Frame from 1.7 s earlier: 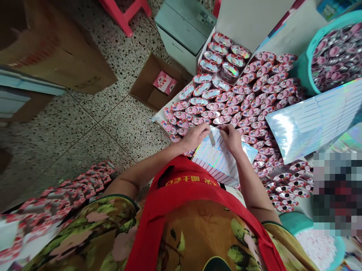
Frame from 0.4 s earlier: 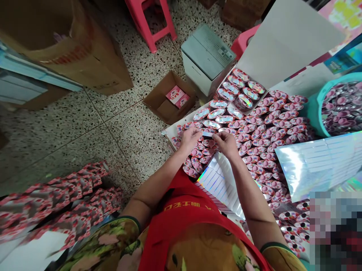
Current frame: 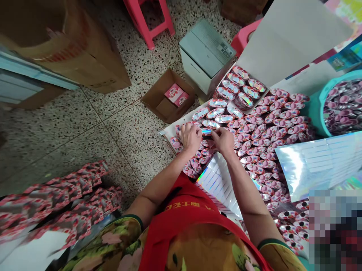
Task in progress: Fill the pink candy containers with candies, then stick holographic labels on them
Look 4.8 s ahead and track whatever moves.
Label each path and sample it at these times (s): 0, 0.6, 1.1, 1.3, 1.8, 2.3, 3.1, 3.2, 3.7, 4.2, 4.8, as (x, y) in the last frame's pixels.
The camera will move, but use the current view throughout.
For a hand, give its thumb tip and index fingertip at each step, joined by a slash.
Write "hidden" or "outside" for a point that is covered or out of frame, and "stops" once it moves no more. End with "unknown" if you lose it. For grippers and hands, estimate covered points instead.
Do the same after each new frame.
holographic label sheet: (219, 183) (219, 183) (225, 193) (227, 193) (232, 191) (232, 192) (243, 199) stops
holographic label strip: hidden hidden hidden hidden hidden hidden (207, 159) (203, 157) (191, 129) (192, 124) (193, 124)
left hand: (199, 130)/(199, 132) (198, 130)/(197, 130) (228, 170)/(231, 167) (230, 172)/(234, 167) (244, 175)/(246, 174) (245, 182)/(243, 184) (208, 154)/(202, 153) (202, 152)/(197, 151) (183, 126)/(184, 128) stops
right hand: (212, 132)/(213, 135) (220, 134)/(221, 132) (233, 177)/(235, 173) (236, 178)/(242, 173) (248, 178)/(246, 177) (248, 177)/(247, 176) (214, 162)/(211, 162) (207, 161)/(209, 163) (197, 129)/(199, 132) (198, 123)/(199, 124) (204, 122)/(203, 120)

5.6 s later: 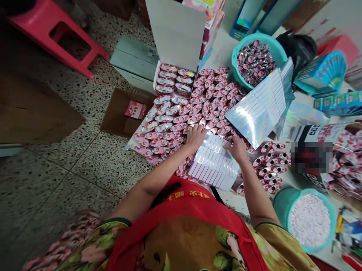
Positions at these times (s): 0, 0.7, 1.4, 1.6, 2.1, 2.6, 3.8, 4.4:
holographic label sheet: (215, 162) (215, 161) (221, 155) (221, 155) (221, 155) (221, 155) (217, 158) (213, 160)
holographic label strip: hidden hidden (174, 142) (163, 151) (136, 141) (140, 138) stops
left hand: (205, 138)/(207, 131) (205, 139)/(208, 137) (172, 140)/(168, 141) (161, 146)/(157, 147) (133, 138)/(134, 139) (137, 133)/(138, 134) (172, 137)/(172, 133) (232, 144)/(230, 143)
right hand: (225, 144)/(229, 143) (210, 135)/(211, 139) (189, 138)/(186, 137) (164, 153)/(172, 155) (142, 144)/(147, 150) (147, 140)/(148, 145) (236, 152)/(244, 146) (235, 146)/(236, 144)

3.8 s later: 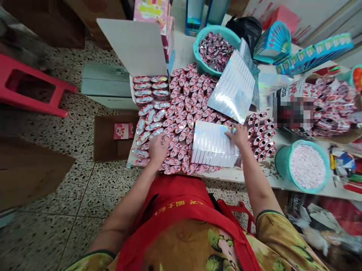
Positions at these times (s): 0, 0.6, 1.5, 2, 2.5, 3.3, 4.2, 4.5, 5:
holographic label sheet: (215, 144) (212, 148) (217, 140) (219, 138) (219, 138) (217, 141) (215, 144) (223, 141) (223, 138)
holographic label strip: hidden hidden (207, 126) (160, 153) (150, 142) hidden (150, 144) stops
holographic label strip: hidden hidden hidden hidden hidden hidden hidden (225, 132) (179, 156)
left hand: (168, 139)/(166, 135) (223, 127)/(221, 126) (206, 124)/(202, 126) (156, 150)/(154, 152) (144, 145)/(146, 145) (160, 136)/(159, 136) (230, 133)/(230, 133) (220, 132)/(220, 132) (176, 158)/(174, 159)
right hand: (228, 132)/(233, 125) (226, 127)/(227, 126) (225, 118)/(224, 115) (164, 153)/(169, 157) (156, 141)/(159, 143) (221, 126)/(223, 121) (233, 125)/(232, 127) (237, 122)/(236, 119) (182, 153)/(187, 157)

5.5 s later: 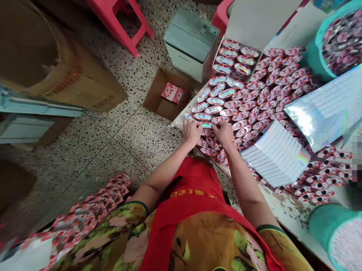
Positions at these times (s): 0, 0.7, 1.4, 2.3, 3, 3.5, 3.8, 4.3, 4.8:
holographic label sheet: (275, 155) (275, 155) (269, 155) (258, 153) (265, 150) (274, 147) stops
holographic label strip: hidden hidden hidden hidden (314, 149) (250, 138) (212, 139) (190, 136) (187, 136)
left hand: (199, 125)/(200, 127) (199, 124)/(198, 124) (312, 152)/(313, 150) (298, 146)/(304, 141) (315, 150)/(312, 152) (247, 136)/(242, 137) (209, 136)/(206, 138) (181, 135)/(181, 137) (182, 136)/(181, 138)
right hand: (213, 125)/(213, 128) (228, 126)/(228, 122) (318, 154)/(312, 152) (310, 144)/(309, 142) (313, 146)/(310, 143) (258, 141)/(249, 137) (215, 138)/(217, 142) (200, 132)/(201, 133) (192, 136)/(192, 141)

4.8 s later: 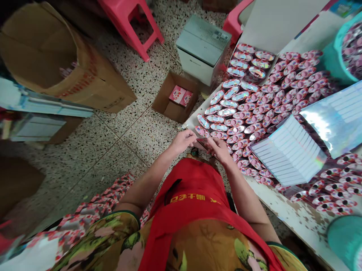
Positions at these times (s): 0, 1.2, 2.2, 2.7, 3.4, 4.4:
holographic label sheet: (288, 152) (288, 152) (267, 153) (278, 156) (289, 149) (289, 149)
holographic label strip: (202, 139) (202, 131) stops
holographic label strip: hidden hidden hidden (337, 162) (235, 158) (219, 135)
left hand: (196, 138)/(195, 140) (196, 126)/(196, 127) (322, 156)/(324, 157) (333, 167)/(334, 168) (235, 154)/(228, 154) (210, 134)/(209, 131)
right hand: (208, 138)/(206, 144) (210, 135)/(214, 133) (329, 161)/(320, 161) (344, 159)/(334, 160) (240, 161)/(240, 165) (227, 137)/(230, 135)

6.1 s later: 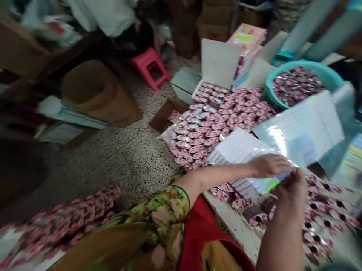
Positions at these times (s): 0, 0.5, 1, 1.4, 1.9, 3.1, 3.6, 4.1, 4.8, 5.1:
holographic label sheet: (246, 162) (249, 157) (249, 157) (249, 157) (249, 157) (250, 162) (261, 177) (211, 192) (142, 179) (136, 179)
holographic label strip: hidden (202, 154) (174, 155) (173, 151) (175, 151) hidden hidden hidden hidden hidden
left hand: (281, 168)/(287, 170) (200, 150)/(197, 151) (171, 150)/(170, 152) (168, 149)/(168, 149) (171, 147)/(171, 147) (183, 148)/(184, 146) (208, 123)/(222, 140) (153, 172)/(169, 153) (84, 182)/(90, 162) (76, 190)/(83, 171)

